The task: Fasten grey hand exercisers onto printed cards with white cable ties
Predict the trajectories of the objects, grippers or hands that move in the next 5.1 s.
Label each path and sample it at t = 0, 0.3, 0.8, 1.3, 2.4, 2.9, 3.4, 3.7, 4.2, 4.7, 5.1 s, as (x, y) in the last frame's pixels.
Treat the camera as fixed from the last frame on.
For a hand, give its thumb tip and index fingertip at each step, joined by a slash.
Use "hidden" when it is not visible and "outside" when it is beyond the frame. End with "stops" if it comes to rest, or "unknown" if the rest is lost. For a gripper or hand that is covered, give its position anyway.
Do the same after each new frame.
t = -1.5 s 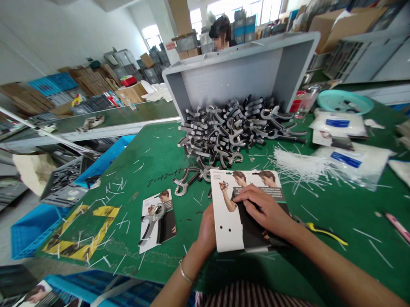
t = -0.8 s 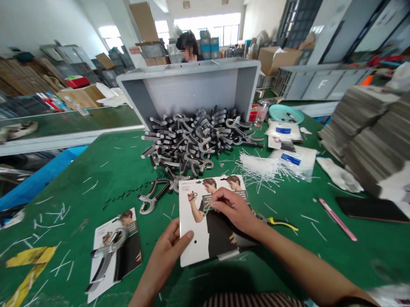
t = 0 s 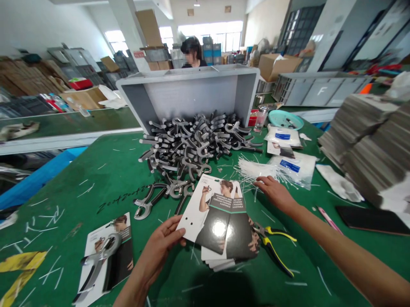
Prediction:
printed backing card: (207, 213) (201, 219) (204, 235) (190, 248) (197, 243) (201, 242) (200, 245) (198, 244) (198, 246) (196, 246) (216, 223)
white cable tie: hidden hidden (256, 193) (218, 185) (201, 209) hidden hidden hidden hidden (215, 214) (220, 245)
left hand: (185, 227)/(186, 217) (180, 223)/(183, 215) (185, 229)/(190, 222) (184, 222)/(192, 213) (189, 250)/(194, 248) (193, 227)/(195, 216) (193, 225)/(190, 213) (173, 217)/(181, 213) (176, 220)/(185, 217) (187, 221)/(191, 210) (205, 242)/(201, 226)
right hand: (261, 188)/(254, 188) (257, 187)/(257, 191) (249, 195)/(249, 199) (206, 191)/(206, 190) (196, 211)/(195, 212) (195, 212)/(191, 214) (196, 219)/(192, 218) (192, 220)/(192, 221) (195, 227)/(192, 219) (211, 208)/(209, 210) (213, 172)/(209, 170)

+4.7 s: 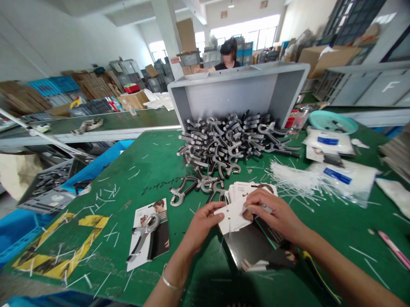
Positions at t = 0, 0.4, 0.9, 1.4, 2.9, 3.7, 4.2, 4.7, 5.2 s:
printed backing card: (250, 236) (260, 222) stops
grey hand exerciser: hidden (239, 168) (256, 169) (280, 221) (259, 228) (259, 226) (260, 226) (258, 221) (255, 224)
white cable tie: (247, 213) (251, 245) (251, 245) (251, 245) hidden hidden hidden hidden (253, 248)
left hand: (225, 214)/(226, 204) (240, 238)/(234, 222) (210, 224)/(210, 211) (253, 205)/(273, 186) (258, 213)/(262, 211) (259, 212)/(265, 211) (261, 214)/(263, 218) (265, 239)/(269, 243) (248, 252)/(247, 244)
right hand: (252, 206)/(249, 208) (245, 171)/(241, 169) (261, 164)/(259, 163) (257, 191)/(246, 184) (262, 216)/(260, 219) (263, 221)/(261, 223) (263, 214)/(258, 209) (262, 215)/(257, 209) (262, 257)/(261, 256)

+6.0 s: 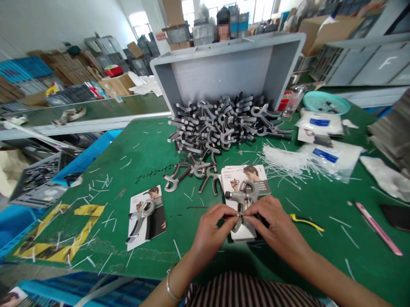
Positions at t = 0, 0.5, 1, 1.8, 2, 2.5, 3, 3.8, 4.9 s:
printed backing card: (247, 200) (247, 200) (247, 200) (247, 200) (247, 200) (238, 207) (242, 202) (235, 198) (242, 211)
grey hand exerciser: (245, 202) (246, 201) (246, 201) (244, 201) (245, 206) (234, 207) (240, 204) (233, 198) (241, 211)
yellow-handled cutting pliers: (302, 221) (302, 221) (302, 221) (302, 221) (293, 225) (311, 228) (277, 237) (259, 245) (249, 248)
white cable tie: (240, 216) (242, 217) (241, 220) (236, 225) (236, 225) hidden hidden hidden hidden
left hand: (237, 219)/(239, 220) (240, 219)/(241, 220) (235, 225)/(236, 228) (235, 228)/(238, 216) (228, 223)/(228, 211) (227, 211)/(219, 195) (232, 213)/(225, 189) (225, 195)/(220, 183) (228, 199)/(228, 190)
right hand: (246, 218)/(246, 220) (247, 219)/(250, 223) (243, 223)/(244, 222) (248, 231)/(243, 235) (290, 219)/(284, 212) (311, 233)/(301, 228) (290, 250)/(269, 248) (265, 258)/(258, 259) (260, 256)/(255, 253)

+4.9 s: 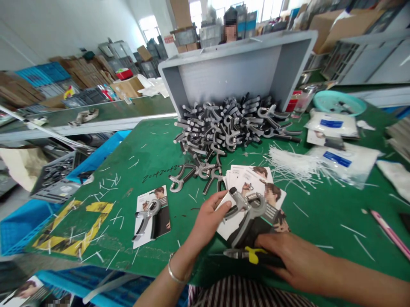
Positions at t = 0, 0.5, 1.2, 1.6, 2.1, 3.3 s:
printed backing card: (247, 215) (142, 220) stops
printed backing card: (272, 205) (272, 205) (259, 196) (259, 198) (259, 198) (227, 210)
grey hand exerciser: (245, 215) (137, 222) stops
yellow-handled cutting pliers: (253, 255) (304, 208) (305, 220) stops
white cable tie: hidden hidden hidden hidden (270, 259) (227, 185)
right hand: (265, 263)/(260, 260) (297, 216)/(302, 208) (306, 189)/(305, 191) (363, 229)/(354, 225) (283, 263)/(278, 259) (233, 180)/(231, 183)

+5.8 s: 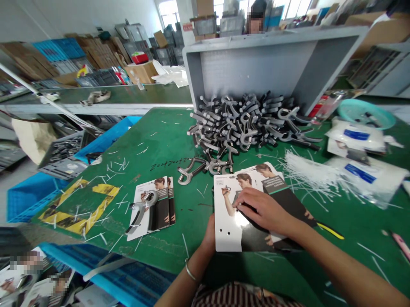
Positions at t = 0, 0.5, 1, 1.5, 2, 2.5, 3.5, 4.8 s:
printed backing card: (242, 214) (242, 215) (249, 214) (257, 200) (253, 196) (252, 217) (250, 218) (252, 222)
white cable tie: (236, 206) (236, 206) (257, 202) hidden hidden hidden hidden hidden
white cable tie: hidden hidden hidden hidden (309, 183) (275, 178) (238, 192) hidden
right hand: (239, 206)/(235, 208) (242, 210)/(235, 208) (268, 193)/(263, 195) (289, 189)/(293, 193) (325, 188)/(315, 184) (277, 181)/(270, 179) (242, 191)/(238, 193) (236, 198)/(234, 201)

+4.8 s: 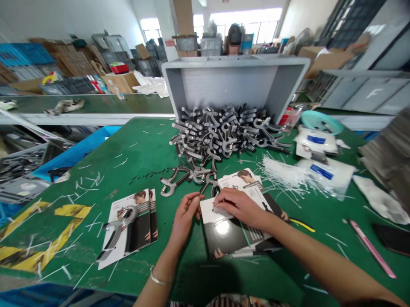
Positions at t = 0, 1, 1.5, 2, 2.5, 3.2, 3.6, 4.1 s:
printed backing card: (233, 227) (251, 220) stops
grey hand exerciser: (196, 174) (196, 167) (202, 154) (254, 219) (256, 208) (253, 212) (258, 213) (256, 210)
white cable tie: hidden (243, 234) (243, 234) (243, 234) (243, 234) (232, 225) hidden hidden
left hand: (202, 200)/(204, 196) (235, 234)/(232, 225) (170, 190)/(171, 182) (237, 205)/(243, 209) (248, 196)/(244, 199) (227, 214)/(226, 216) (252, 194)/(255, 190) (251, 199)/(254, 198)
right hand: (218, 205)/(216, 208) (194, 185)/(189, 180) (218, 148)/(207, 142) (259, 183)/(245, 177) (260, 213)/(257, 192) (263, 219)/(254, 207) (257, 208)/(255, 210) (256, 208)/(255, 214)

